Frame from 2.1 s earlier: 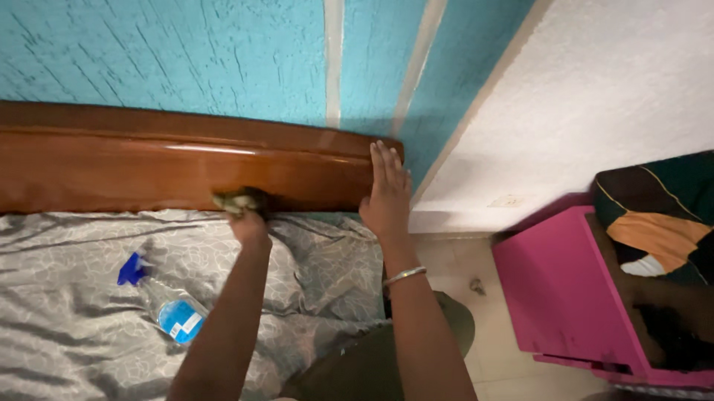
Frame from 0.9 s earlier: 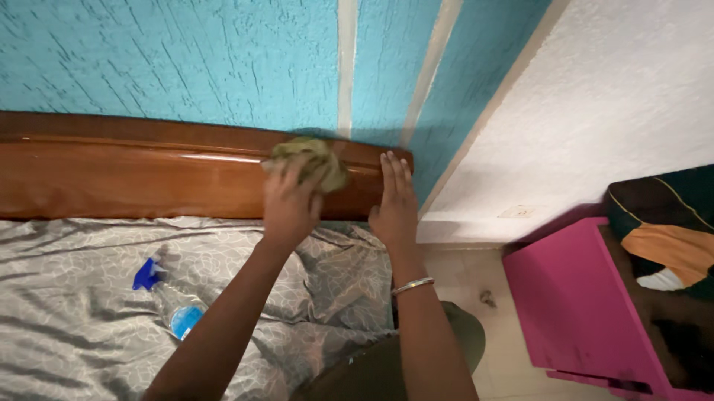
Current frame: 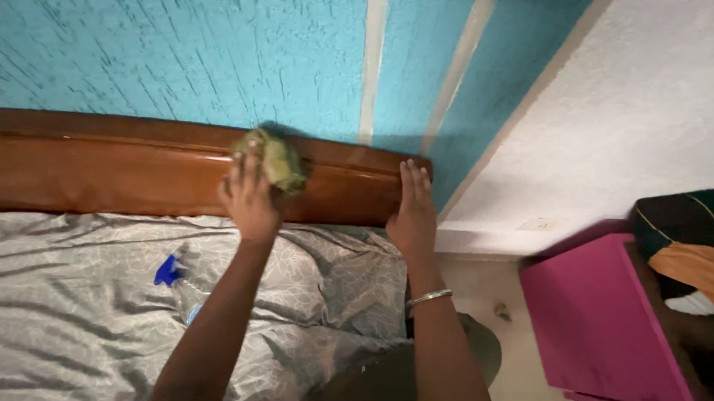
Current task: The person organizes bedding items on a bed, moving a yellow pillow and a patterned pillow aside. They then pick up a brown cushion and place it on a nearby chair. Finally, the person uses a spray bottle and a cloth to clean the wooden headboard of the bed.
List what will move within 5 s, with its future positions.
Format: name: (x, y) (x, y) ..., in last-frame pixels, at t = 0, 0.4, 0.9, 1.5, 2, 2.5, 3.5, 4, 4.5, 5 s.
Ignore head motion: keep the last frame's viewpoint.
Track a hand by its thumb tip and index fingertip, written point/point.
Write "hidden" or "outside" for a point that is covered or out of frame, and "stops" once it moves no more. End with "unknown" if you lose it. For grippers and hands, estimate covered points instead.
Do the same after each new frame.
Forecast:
olive green cloth: (273, 160) (247, 183) (242, 212) (235, 212) (245, 191) (254, 193) (252, 209) (239, 173) (250, 137) (250, 142)
left hand: (280, 177)/(262, 149) (241, 190)/(231, 175) (272, 197)/(276, 192) (259, 205)/(244, 192) (259, 193)/(233, 187) (245, 191)/(222, 188) (251, 201)/(243, 198) (247, 177)/(220, 173) (239, 166)/(236, 141) (256, 151)/(241, 142)

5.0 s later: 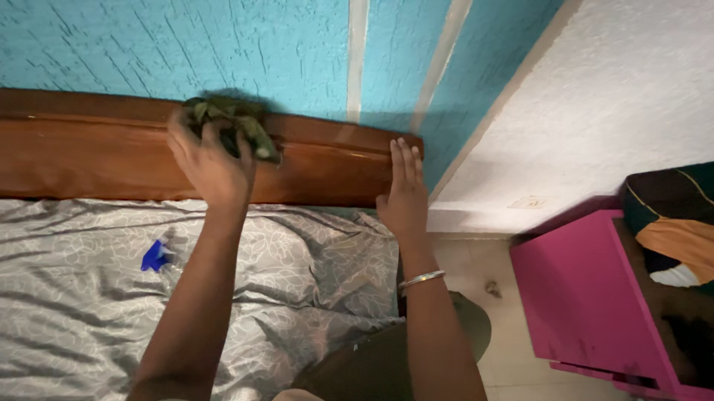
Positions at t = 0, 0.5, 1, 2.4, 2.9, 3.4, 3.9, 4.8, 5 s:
olive green cloth: (231, 126) (228, 130) (257, 121) (306, 135) (322, 139) (349, 142) (362, 147) (246, 123) (293, 130)
left hand: (238, 135)/(222, 126) (221, 124)/(212, 106) (258, 142)/(249, 118) (319, 153)/(310, 129) (333, 160)/(324, 134) (353, 164)/(357, 136) (354, 163)/(365, 141) (256, 148)/(240, 125) (300, 153)/(286, 135)

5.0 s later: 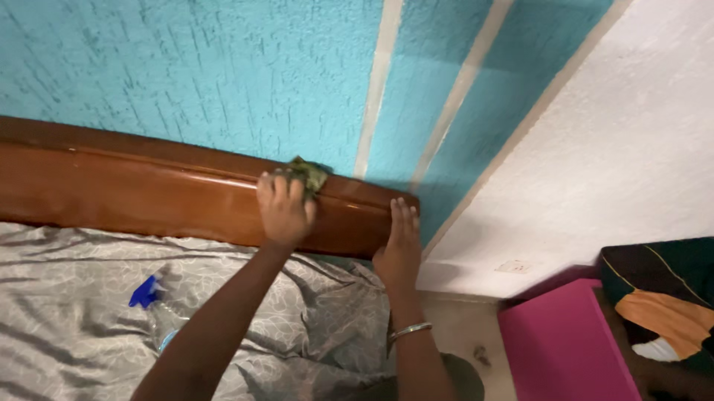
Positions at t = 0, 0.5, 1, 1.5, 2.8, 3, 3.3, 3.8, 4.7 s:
olive green cloth: (305, 177) (381, 206) (317, 167) (275, 169) (360, 197) (377, 204) (363, 202) (253, 175) (329, 203)
left hand: (309, 198)/(298, 181) (381, 222)/(381, 202) (316, 175)/(325, 181) (284, 181)/(274, 177) (365, 214)/(358, 189) (382, 218)/(382, 195) (360, 220)/(361, 190) (248, 181)/(237, 158) (315, 217)/(333, 201)
right hand: (391, 244)/(394, 201) (379, 234)/(395, 206) (392, 243)/(397, 202) (393, 245)/(396, 202) (387, 243)/(396, 202) (381, 228)/(395, 201) (389, 245)/(395, 201) stops

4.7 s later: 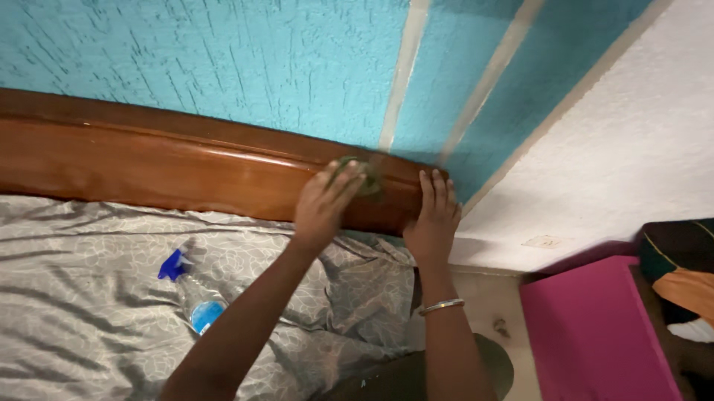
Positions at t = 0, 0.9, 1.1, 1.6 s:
olive green cloth: (355, 176) (273, 191) (238, 184) (281, 197)
left hand: (340, 190)/(359, 174) (272, 204)/(263, 179) (241, 192)/(227, 173) (260, 204)/(271, 186)
right hand: (415, 220)/(424, 173) (410, 217)/(427, 175) (411, 217)/(427, 175) (307, 220)/(325, 179)

